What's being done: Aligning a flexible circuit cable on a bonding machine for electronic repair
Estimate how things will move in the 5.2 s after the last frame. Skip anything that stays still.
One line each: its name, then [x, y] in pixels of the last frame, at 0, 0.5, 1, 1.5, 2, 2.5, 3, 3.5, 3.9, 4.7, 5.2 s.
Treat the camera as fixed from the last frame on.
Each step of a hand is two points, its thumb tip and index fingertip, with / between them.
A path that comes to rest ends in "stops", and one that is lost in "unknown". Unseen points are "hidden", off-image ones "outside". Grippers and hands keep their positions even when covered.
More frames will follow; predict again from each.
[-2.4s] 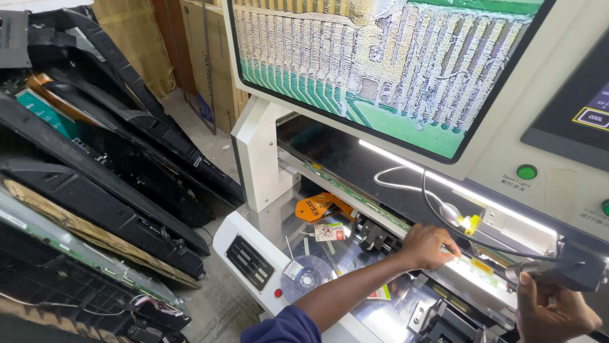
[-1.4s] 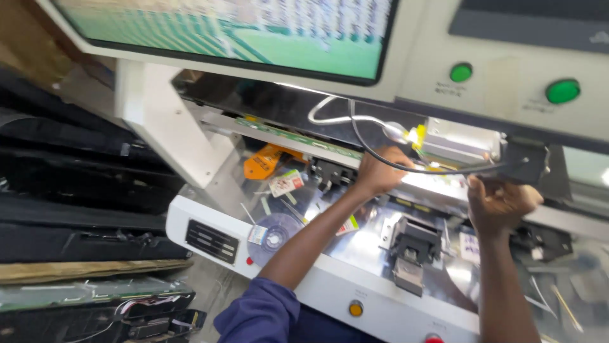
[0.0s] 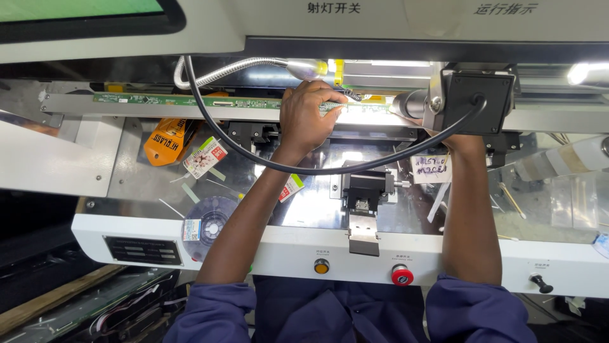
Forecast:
long green circuit board strip: [249, 103] [250, 103] [248, 102] [248, 103] [248, 103] [248, 102] [248, 102] [247, 101] [239, 98] [251, 89] [252, 92]
left hand: [339, 110]/[345, 102] [338, 109]/[343, 100] [338, 109]/[343, 101] [338, 109]/[342, 101] [338, 109]/[342, 100] [337, 108]/[341, 100] [336, 108]/[342, 101] [335, 107]/[340, 100] [330, 103]/[336, 99] [324, 96]/[327, 93] [325, 98]/[329, 93]
right hand: [480, 93]/[482, 72] [476, 165]/[476, 147] [467, 179]/[468, 160] [455, 179]/[457, 162] [444, 182]/[450, 166] [434, 184]/[442, 169] [395, 112]/[410, 103] [387, 115]/[406, 106] [393, 113]/[389, 106] [379, 96]/[379, 91] [381, 97]/[380, 91]

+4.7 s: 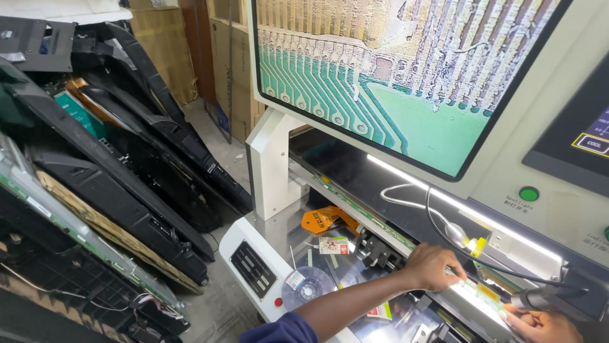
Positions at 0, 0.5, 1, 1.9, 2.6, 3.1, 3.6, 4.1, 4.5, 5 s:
right hand: [505, 317]/[506, 313] [508, 318]/[508, 314] [507, 317]/[507, 314] [528, 335]/outside [523, 313]/[537, 335] [520, 310]/[511, 305] [515, 308]/[510, 305] [515, 309]/[510, 313] [515, 307]/[507, 309] [514, 309]/[514, 333]

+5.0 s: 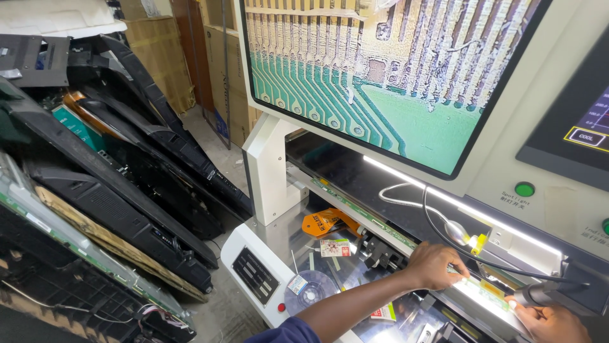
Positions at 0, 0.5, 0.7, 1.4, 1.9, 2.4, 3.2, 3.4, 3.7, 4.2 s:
right hand: [516, 303]/[517, 327] [520, 303]/[509, 302] [523, 304]/[511, 297] [522, 304]/[512, 298] [519, 306]/[518, 326] [517, 303]/[512, 308] [515, 302]/[512, 307] [519, 303]/[512, 301] [519, 305]/[511, 307] [517, 305]/[527, 331]

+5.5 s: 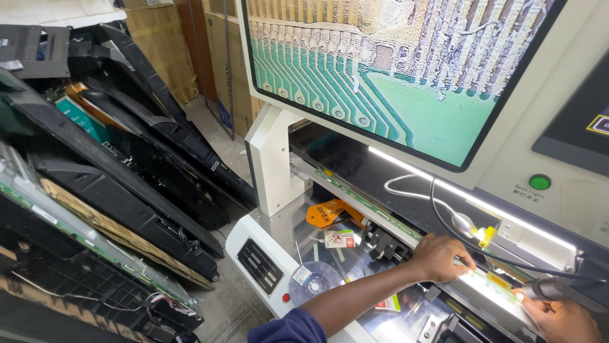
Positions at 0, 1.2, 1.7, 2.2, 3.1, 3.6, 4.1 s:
black microscope camera with lens: [582, 288] [582, 288] [573, 284] [564, 278] [544, 266] stops
right hand: [523, 292]/[519, 292] [573, 307]/[579, 312] [543, 299]/[542, 284] [534, 293]/[536, 284] [514, 288]/[526, 283] [501, 278]/[512, 292] [501, 278]/[509, 280]

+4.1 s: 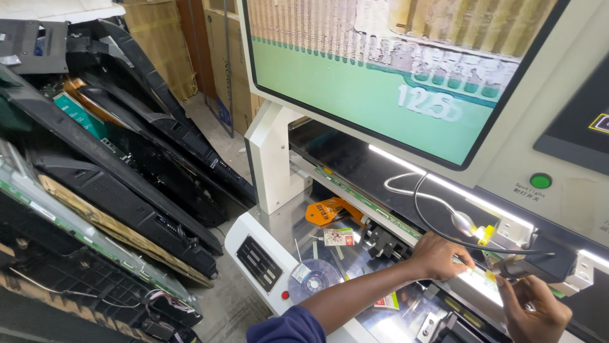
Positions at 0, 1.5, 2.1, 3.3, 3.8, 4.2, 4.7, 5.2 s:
right hand: [500, 276]/[508, 277] [499, 276]/[507, 283] [500, 276]/[508, 279] [500, 276]/[508, 290] [499, 276]/[507, 285] [500, 276]/[508, 284] [501, 277]/[508, 280] [500, 276]/[509, 276]

